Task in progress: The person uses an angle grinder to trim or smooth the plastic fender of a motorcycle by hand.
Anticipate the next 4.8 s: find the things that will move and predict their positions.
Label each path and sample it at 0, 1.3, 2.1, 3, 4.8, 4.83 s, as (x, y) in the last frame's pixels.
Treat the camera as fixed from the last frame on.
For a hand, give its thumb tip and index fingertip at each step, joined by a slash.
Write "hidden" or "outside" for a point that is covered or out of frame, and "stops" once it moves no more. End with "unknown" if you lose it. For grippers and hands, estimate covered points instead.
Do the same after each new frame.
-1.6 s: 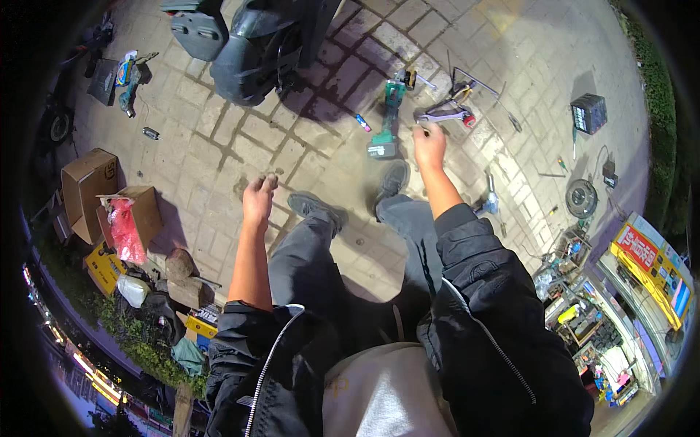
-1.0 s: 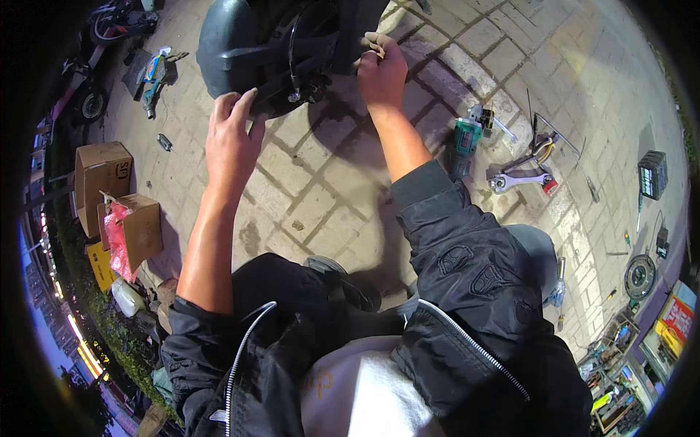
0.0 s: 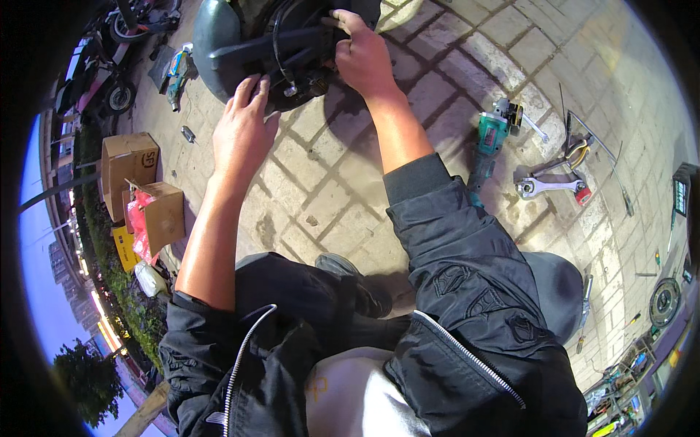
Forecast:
dark gray plastic motorcycle fender: (230, 55) (262, 42) (260, 50) (217, 56) stops
left hand: (274, 115)/(265, 77) (288, 115)/(282, 85) (289, 121)/(280, 90) (255, 91)/(248, 72) (268, 106)/(260, 74) (269, 105)/(261, 74)
right hand: (342, 40)/(334, 13) (367, 37)/(356, 11) (359, 41)/(349, 14) (332, 58)/(329, 46) (316, 58)/(328, 32) (321, 58)/(330, 32)

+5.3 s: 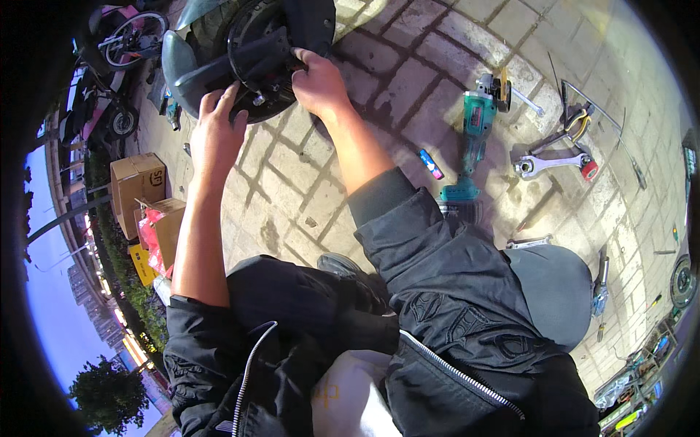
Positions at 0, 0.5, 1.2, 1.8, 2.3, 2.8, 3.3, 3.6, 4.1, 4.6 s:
dark gray plastic motorcycle fender: (191, 74) (192, 76) (188, 77) (190, 73) (188, 74) (189, 72) (195, 68) (192, 71) (190, 74) (202, 65)
left hand: (244, 112)/(236, 84) (245, 108)/(237, 83) (241, 109)/(236, 83) (233, 96)/(237, 80) (232, 92)/(234, 78) (231, 92)/(232, 79) (237, 91)/(237, 79) (232, 94)/(237, 80) (230, 97)/(237, 80) (236, 99)/(242, 82)
right hand: (301, 72)/(297, 52) (303, 65)/(297, 46) (300, 70)/(300, 73) (298, 71)/(299, 75) (302, 71)/(301, 71) (299, 74)/(291, 55) (299, 55)/(288, 41) (294, 45)/(277, 24) (294, 49)/(268, 32) (297, 47)/(275, 30)

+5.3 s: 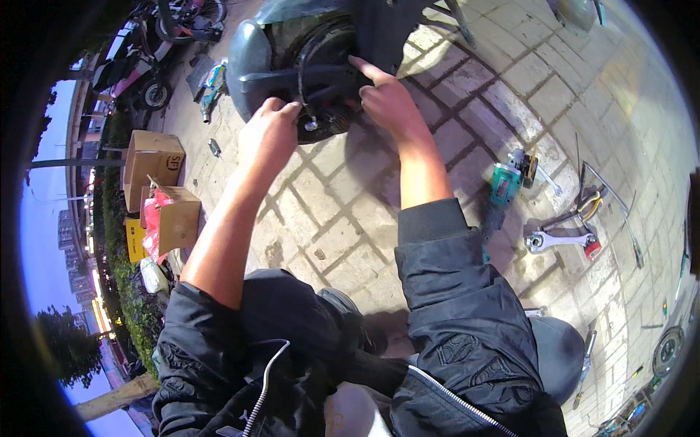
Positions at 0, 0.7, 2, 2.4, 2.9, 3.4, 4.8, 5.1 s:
right hand: (366, 92)/(353, 61) (363, 91)/(352, 67) (361, 88)/(348, 56) (362, 91)/(347, 57) (361, 91)/(345, 57) (353, 92)/(343, 93) (361, 88)/(347, 54) (362, 88)/(348, 54)

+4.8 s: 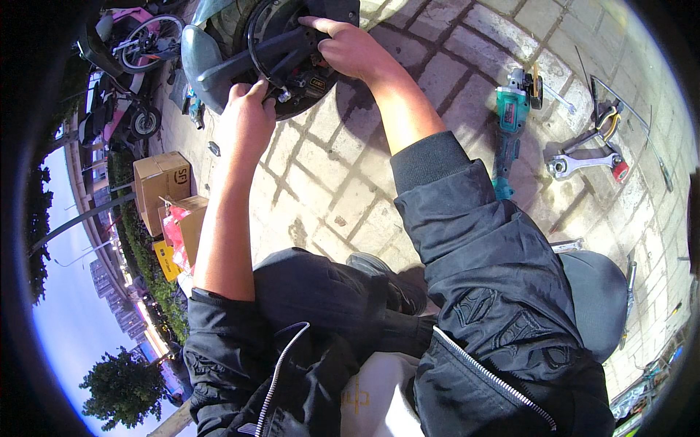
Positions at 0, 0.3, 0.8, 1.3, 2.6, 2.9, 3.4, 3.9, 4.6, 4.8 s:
green cordless angle grinder: (509, 137) (509, 137) (509, 137) (509, 137) (509, 137) (509, 137) (508, 140) (506, 132) (494, 108) (470, 109)
left hand: (270, 101)/(262, 81) (270, 101)/(262, 81) (271, 100)/(263, 81) (269, 99)/(264, 80) (271, 102)/(266, 81) (274, 103)/(267, 81) (279, 102)/(273, 77) (271, 109)/(268, 80) (265, 114)/(266, 85) (268, 108)/(264, 80)
right hand: (323, 47)/(297, 20) (323, 46)/(297, 19) (325, 47)/(297, 20) (325, 46)/(298, 20) (482, 47)/(501, 42) (512, 132)/(543, 142) (499, 147)/(520, 144) (491, 135)/(510, 133) (460, 99)/(471, 99) (438, 108)/(450, 108)

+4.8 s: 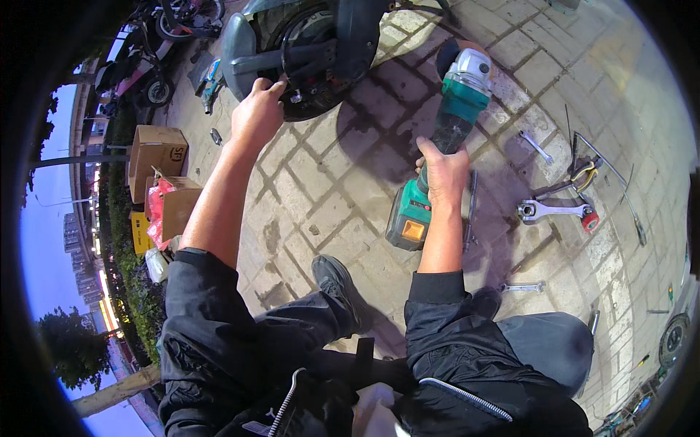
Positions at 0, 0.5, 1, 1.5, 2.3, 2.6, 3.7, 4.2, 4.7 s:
green cordless angle grinder: (447, 140) (427, 163) (361, 178) (328, 181) (300, 178) (297, 175) (291, 173) stops
dark gray plastic motorcycle fender: (245, 61) (243, 57) (227, 60) (216, 71) (218, 74) (219, 76) (220, 83) stops
left hand: (279, 107)/(282, 81) (274, 88)/(274, 77) (255, 99)/(254, 77) (270, 127)/(245, 68) (290, 138)/(248, 65) (291, 133)/(247, 64) (291, 128)/(245, 63) (293, 125)/(247, 64) (291, 130)/(247, 62)
right hand: (422, 137)/(433, 140) (407, 174)/(419, 162) (358, 197)/(363, 190) (337, 191)/(336, 183) (344, 159)/(333, 166) (341, 153)/(333, 161) (343, 148)/(337, 154) stops

